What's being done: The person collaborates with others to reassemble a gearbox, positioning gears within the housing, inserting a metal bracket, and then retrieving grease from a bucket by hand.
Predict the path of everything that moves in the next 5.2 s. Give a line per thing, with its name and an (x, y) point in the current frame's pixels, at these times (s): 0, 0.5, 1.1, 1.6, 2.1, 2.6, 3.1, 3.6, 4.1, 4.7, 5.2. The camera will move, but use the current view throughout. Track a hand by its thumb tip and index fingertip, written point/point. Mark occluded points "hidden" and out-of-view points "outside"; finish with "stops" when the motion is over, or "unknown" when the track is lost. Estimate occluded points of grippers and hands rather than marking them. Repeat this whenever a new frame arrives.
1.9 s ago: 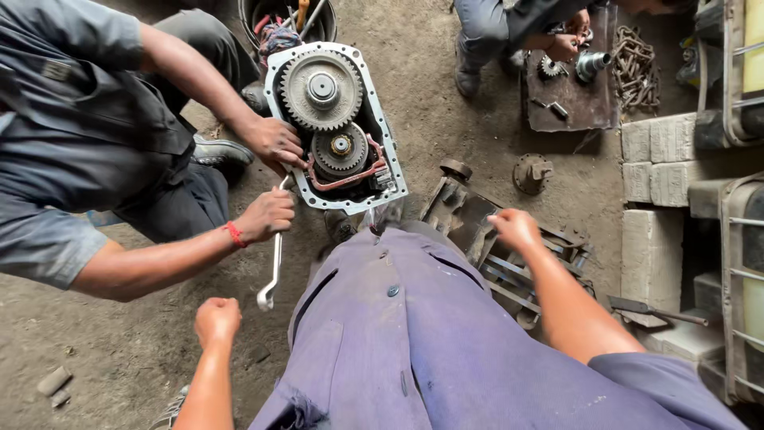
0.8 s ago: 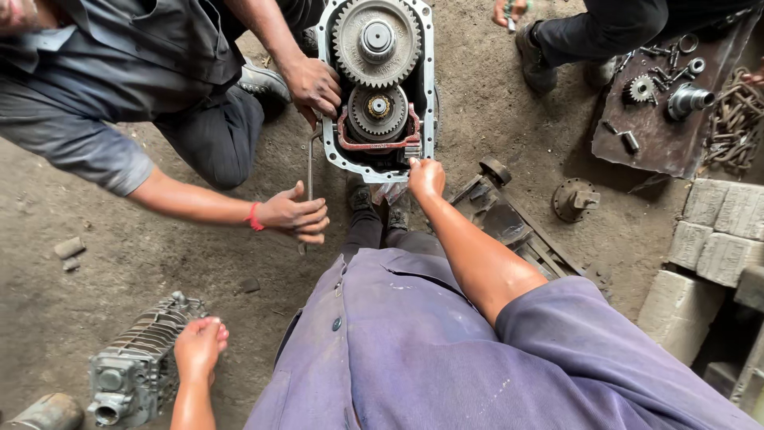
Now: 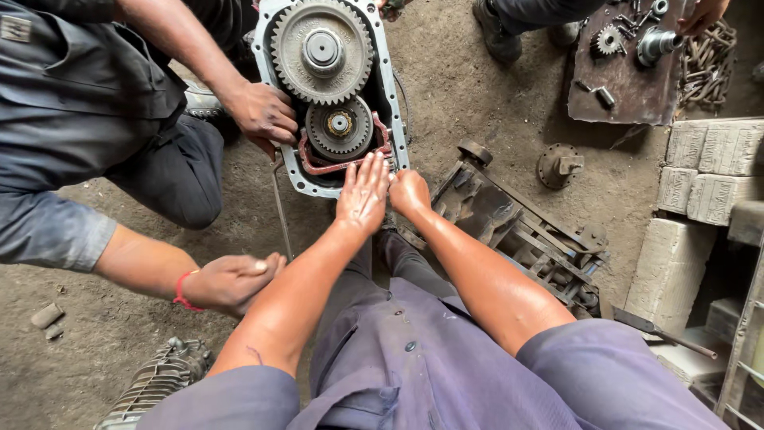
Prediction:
left hand: (375, 190)/(382, 159) (377, 189)/(381, 158) (370, 194)/(381, 163) (375, 200)/(380, 168) (265, 313)/(248, 298) (252, 355)/(241, 350) (251, 341)/(243, 335) (231, 352)/(229, 343) (215, 381)/(218, 375) (222, 340)/(224, 333) (226, 349)/(228, 343)
right hand: (389, 175)/(394, 185) (387, 177)/(393, 188) (389, 176)/(394, 187) (389, 177)/(394, 187) (386, 174)/(384, 181) (405, 205)/(405, 182) (496, 239)/(498, 243) (477, 233)/(479, 236) (453, 252)/(455, 250) (484, 301)/(484, 299) (485, 304)/(485, 303)

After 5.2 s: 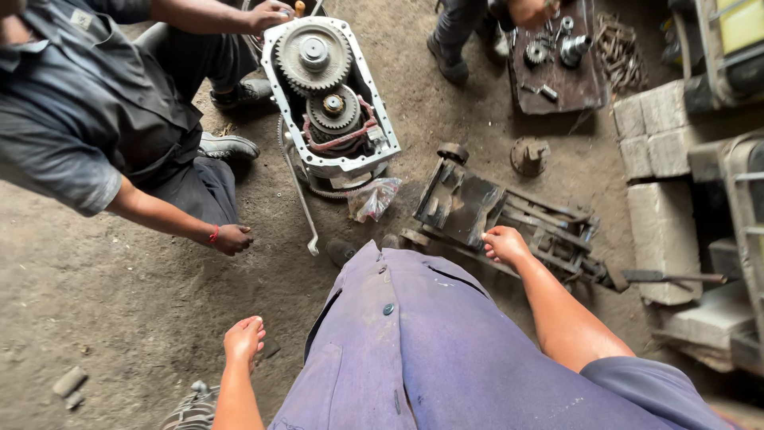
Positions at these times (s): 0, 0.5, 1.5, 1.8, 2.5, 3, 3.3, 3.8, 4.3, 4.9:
left hand: (260, 316)/(261, 315) (270, 267)/(267, 265) (473, 195)/(463, 189) (375, 194)/(369, 188) (338, 252)/(332, 246) (390, 201)/(382, 198) (343, 235)/(338, 230) (302, 326)/(298, 324) (298, 281)/(294, 278) (316, 267)/(312, 264)
right hand: (483, 235)/(484, 238) (502, 265)/(499, 270) (485, 346)/(477, 351) (493, 332)/(488, 336) (516, 281)/(513, 285) (505, 351)/(502, 362) (509, 313)/(507, 317) (513, 230)/(511, 233) (512, 288)/(510, 292) (512, 294)/(509, 297)

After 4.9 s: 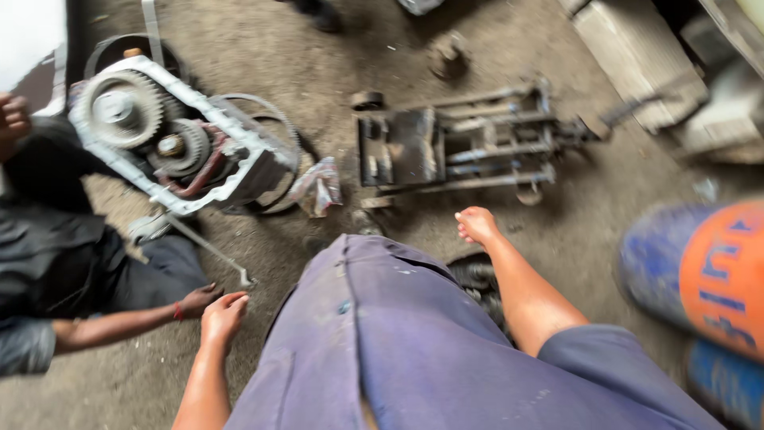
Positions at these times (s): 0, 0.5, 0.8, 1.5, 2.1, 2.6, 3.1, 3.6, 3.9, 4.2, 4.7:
left hand: (246, 299)/(245, 297) (233, 258)/(232, 258) (241, 231)/(241, 228) (267, 384)/(269, 384) (288, 409)/(295, 405) outside outside outside outside outside outside
right hand: (458, 215)/(458, 220) (476, 259)/(475, 265) (468, 285)/(469, 295) (423, 169)/(431, 173) (302, 228)/(311, 223) (231, 307)/(246, 295) (74, 400)/(88, 388) outside outside outside outside

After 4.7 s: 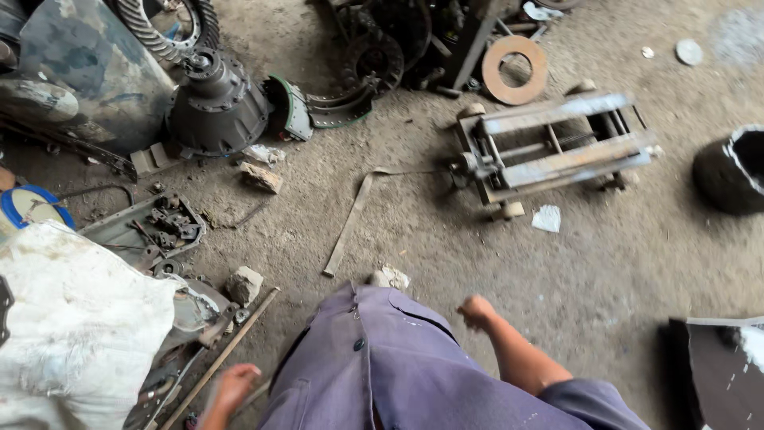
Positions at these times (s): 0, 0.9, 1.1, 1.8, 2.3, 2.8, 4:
left hand: (263, 365)/(262, 362) (182, 48)/(185, 51) (172, 21)/(175, 24) outside outside outside outside
right hand: (453, 306)/(461, 316) (397, 49)/(401, 61) (372, 11)/(375, 20) outside outside outside outside

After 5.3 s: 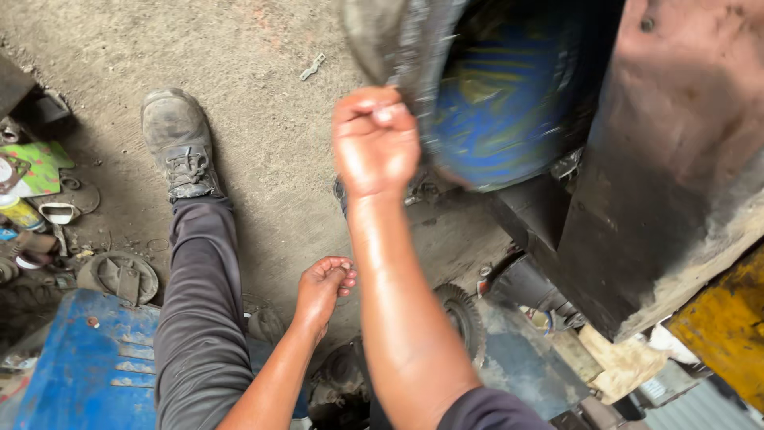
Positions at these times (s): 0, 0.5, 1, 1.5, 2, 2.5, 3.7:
blue grease bucket: (489, 84) (477, 85) (471, 74) (474, 76) (437, 78) stops
lump of yellowish grease: hidden hidden hidden hidden (443, 90) (479, 160) outside
left hand: (346, 266)/(354, 265) (344, 260)/(351, 260) (355, 257)/(363, 251) (346, 249)/(353, 245) (261, 278)/(271, 270) (433, 156)/(407, 144) unknown
right hand: (393, 112)/(401, 105) (459, 165)/(443, 170) (419, 29)/(418, 27) (428, 38)/(426, 34) (491, 119)/(486, 98) (525, 197)/(510, 172) outside

